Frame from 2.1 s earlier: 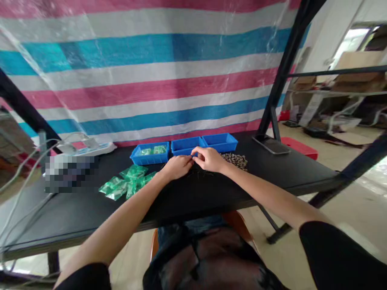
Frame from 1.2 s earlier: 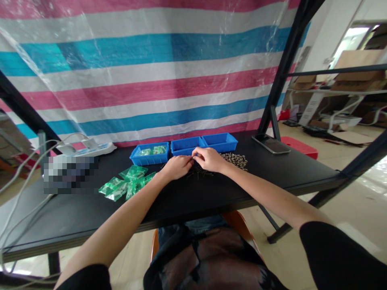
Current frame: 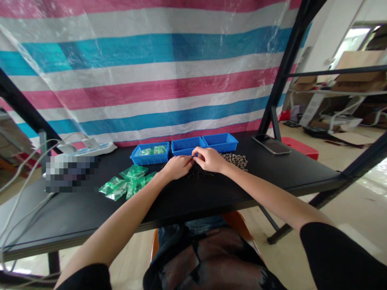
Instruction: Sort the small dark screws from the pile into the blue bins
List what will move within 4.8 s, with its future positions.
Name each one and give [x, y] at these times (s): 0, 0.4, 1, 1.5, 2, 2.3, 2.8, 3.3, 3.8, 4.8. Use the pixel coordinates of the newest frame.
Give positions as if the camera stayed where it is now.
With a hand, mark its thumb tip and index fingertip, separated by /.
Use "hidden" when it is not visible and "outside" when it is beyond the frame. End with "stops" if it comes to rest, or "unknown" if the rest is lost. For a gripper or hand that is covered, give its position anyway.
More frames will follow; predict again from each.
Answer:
small dark screw: [193, 157] [194, 157] [194, 157] [194, 156] [205, 143] [205, 145] [203, 145] hidden hidden hidden
left hand: [193, 161]/[192, 163] [193, 161]/[192, 164] [193, 161]/[191, 165] [193, 160]/[192, 165] [189, 165]/[190, 166] [188, 165]/[191, 164] [187, 165]/[187, 166] [185, 159]/[185, 160] [186, 157]/[185, 158] [190, 159]/[190, 160]
right hand: [195, 159]/[193, 157] [194, 157]/[195, 158] [195, 157]/[194, 158] [196, 156]/[195, 157] [204, 144]/[205, 146] [205, 145]/[205, 146] [203, 146]/[204, 146] [194, 159]/[193, 156] stops

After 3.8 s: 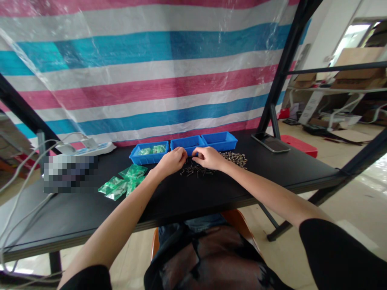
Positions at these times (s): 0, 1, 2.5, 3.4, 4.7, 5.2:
left hand: [185, 156]/[185, 157] [189, 158]/[190, 159] [188, 165]/[193, 166] [186, 160]/[190, 161] [191, 162]/[198, 161] [189, 167]/[191, 166]
right hand: [193, 159]/[193, 157] [194, 158]/[194, 158] [196, 162]/[195, 165] [192, 161]/[192, 162] [198, 162]/[199, 165] [194, 165]/[193, 166]

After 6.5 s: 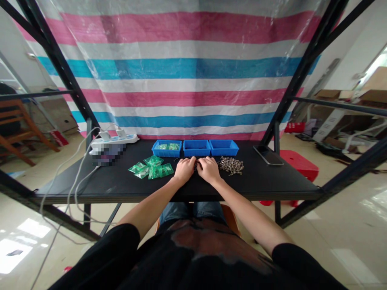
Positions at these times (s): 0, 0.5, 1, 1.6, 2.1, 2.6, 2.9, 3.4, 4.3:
small dark screw: hidden hidden hidden [194, 144] [196, 149] stops
left hand: [193, 163]/[194, 163] [192, 162]/[192, 162] [194, 160]/[196, 158] [192, 146]/[194, 149] [194, 151]/[196, 153] [195, 153]/[197, 156] stops
right hand: [198, 163]/[198, 164] [197, 162]/[196, 162] [197, 159]/[197, 161] [197, 143]/[194, 144] [199, 148]/[196, 148] [199, 151]/[198, 152] [199, 151]/[199, 152] [199, 151]/[199, 152] [197, 151]/[196, 151]

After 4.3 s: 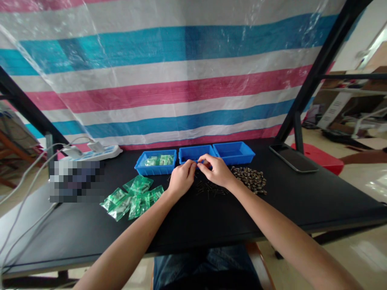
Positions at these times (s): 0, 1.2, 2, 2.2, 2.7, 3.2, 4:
left hand: [194, 164]/[195, 169] [198, 177]/[200, 175] [191, 173]/[193, 171] [192, 169]/[194, 167] stops
right hand: [199, 164]/[197, 163] [204, 159]/[203, 159] [196, 172]/[194, 170] [198, 170]/[194, 170] [197, 165]/[199, 172] stops

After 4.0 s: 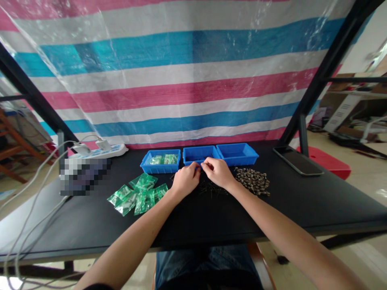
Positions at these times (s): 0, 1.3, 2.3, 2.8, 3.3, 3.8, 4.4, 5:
right hand: [202, 163]/[205, 170] [202, 165]/[201, 166] [202, 164]/[198, 165] [201, 165]/[194, 164] [201, 163]/[199, 165] stops

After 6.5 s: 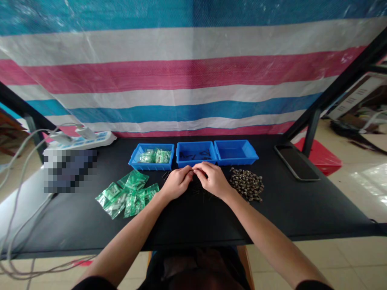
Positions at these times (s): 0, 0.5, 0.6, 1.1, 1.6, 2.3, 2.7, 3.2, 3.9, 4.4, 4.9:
left hand: [192, 172]/[192, 178] [192, 171]/[192, 179] [191, 172]/[192, 180] [190, 172]/[192, 177] [181, 165]/[185, 170] [190, 172]/[192, 177] [192, 174]/[193, 177] [187, 174]/[189, 173] [188, 174]/[187, 176] stops
right hand: [196, 169]/[192, 170] [198, 168]/[193, 169] [198, 169]/[193, 171] [198, 169]/[199, 175] [198, 168]/[196, 168] [205, 173]/[201, 173] [204, 174]/[201, 175] [194, 172]/[190, 174] [192, 176]/[186, 174] [194, 173]/[191, 172] [195, 174]/[192, 174]

